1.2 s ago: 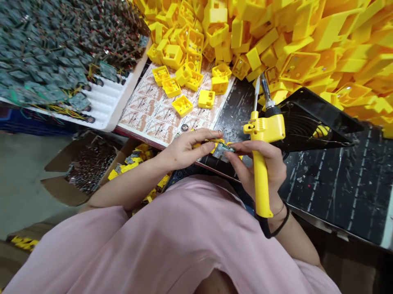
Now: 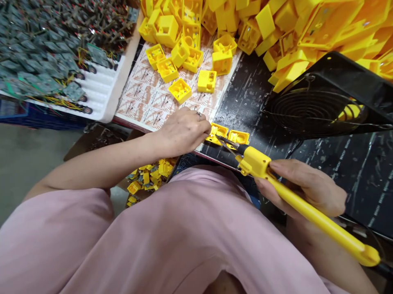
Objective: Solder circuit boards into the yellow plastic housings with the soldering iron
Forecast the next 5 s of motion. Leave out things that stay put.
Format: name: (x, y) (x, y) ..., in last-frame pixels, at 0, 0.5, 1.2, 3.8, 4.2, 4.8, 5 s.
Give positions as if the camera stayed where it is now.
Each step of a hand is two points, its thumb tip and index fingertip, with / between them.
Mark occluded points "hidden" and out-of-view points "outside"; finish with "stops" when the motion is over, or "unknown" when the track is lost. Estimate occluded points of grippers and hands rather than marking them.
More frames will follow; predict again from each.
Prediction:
yellow soldering iron: (265, 171) (254, 172) hidden (280, 168) (272, 151) (262, 132) (258, 125)
yellow plastic housing: (217, 134) (220, 135) (217, 134) (217, 133) (216, 134) (156, 149) hidden
yellow plastic housing: (239, 139) (239, 139) (239, 139) (239, 139) (239, 139) (236, 141) (230, 139)
left hand: (205, 130)/(202, 134) (209, 128)/(203, 132) (208, 128)/(202, 131) (205, 124)/(204, 126) (205, 123)/(203, 123) (162, 138)/(172, 129) (186, 103)/(184, 79)
right hand: (252, 174)/(265, 167) (244, 175)/(255, 180) unknown

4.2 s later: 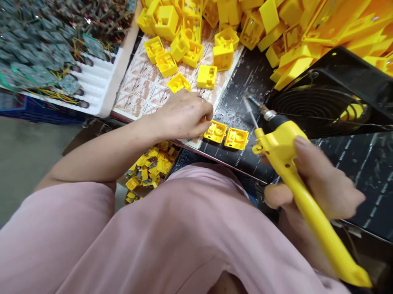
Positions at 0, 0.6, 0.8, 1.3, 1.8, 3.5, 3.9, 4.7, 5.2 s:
yellow soldering iron: (271, 150) (262, 131) (257, 123) (258, 128) (258, 129) (304, 163) (287, 167) (254, 173) (258, 170)
yellow plastic housing: (215, 131) (153, 146) hidden hidden hidden hidden hidden hidden hidden
yellow plastic housing: (236, 139) (234, 139) (228, 137) (229, 141) stops
yellow plastic housing: (179, 83) (179, 83) (181, 87) (212, 135) stops
left hand: (203, 120)/(202, 120) (160, 135)/(170, 126) (185, 100)/(183, 74) (203, 134)/(226, 124) (119, 91)/(130, 94) (195, 126)/(195, 131) (198, 134)/(197, 136) stops

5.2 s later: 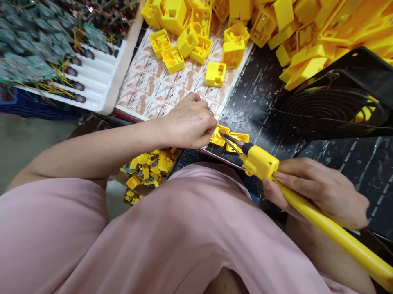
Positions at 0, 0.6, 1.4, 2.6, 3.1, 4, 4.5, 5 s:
yellow soldering iron: (271, 171) (282, 164) hidden hidden (240, 123) (268, 131) (258, 126) (250, 124)
yellow plastic housing: (238, 142) (238, 142) (238, 142) (238, 142) (230, 143) (238, 144) (217, 136) (222, 135)
yellow plastic housing: (219, 136) (217, 135) (217, 135) (217, 135) (217, 135) (226, 137) (204, 116) (204, 116)
brown-backed circuit board: hidden (194, 138) hidden hidden hidden hidden (89, 73) (89, 73)
left hand: (205, 132)/(200, 135) (193, 116)/(187, 122) (207, 127)/(206, 130) (207, 128)/(207, 128) (206, 137)/(203, 136) (219, 142)/(231, 123) (48, 60)/(39, 56) unknown
right hand: (265, 178)/(268, 182) (267, 165)/(289, 149) unknown

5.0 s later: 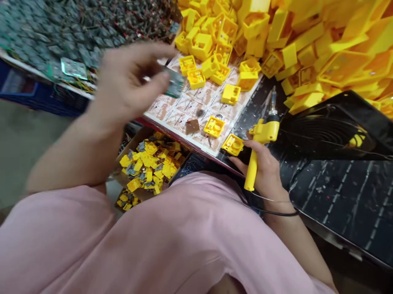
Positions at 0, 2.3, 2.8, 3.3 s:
yellow soldering iron: (260, 139) (277, 191) (265, 189) (284, 191)
right hand: (233, 157)/(242, 143) (266, 197)/(276, 193) (259, 190)/(264, 195) (273, 197)/(279, 201)

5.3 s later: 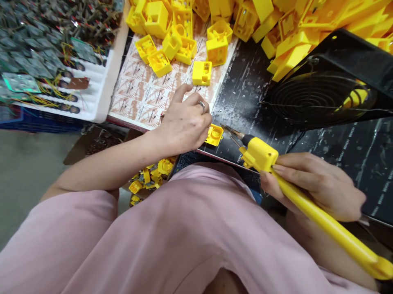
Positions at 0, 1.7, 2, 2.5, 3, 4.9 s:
yellow soldering iron: (270, 165) hidden (239, 121) (253, 121) (268, 118) (239, 168)
yellow plastic housing: (160, 64) (216, 135) (216, 139) (234, 139) (237, 129) (234, 127)
yellow plastic housing: (146, 48) (200, 122) (201, 128) (209, 126) (208, 131) (214, 129)
left hand: (205, 123)/(200, 127) (214, 135)/(205, 107) (199, 136)/(203, 113) (214, 136)/(211, 118) (75, 92)/(93, 93) (199, 125)/(197, 128)

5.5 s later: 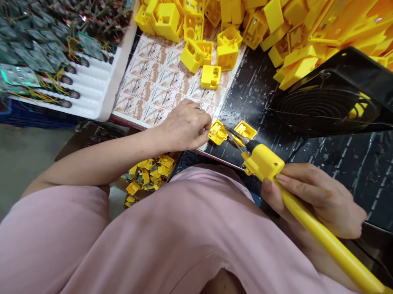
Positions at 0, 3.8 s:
yellow soldering iron: (271, 171) (262, 127)
yellow plastic housing: (244, 132) (236, 133)
left hand: (204, 129)/(202, 131) (48, 84)/(31, 77)
right hand: (258, 172)/(264, 179) (235, 140)/(239, 125)

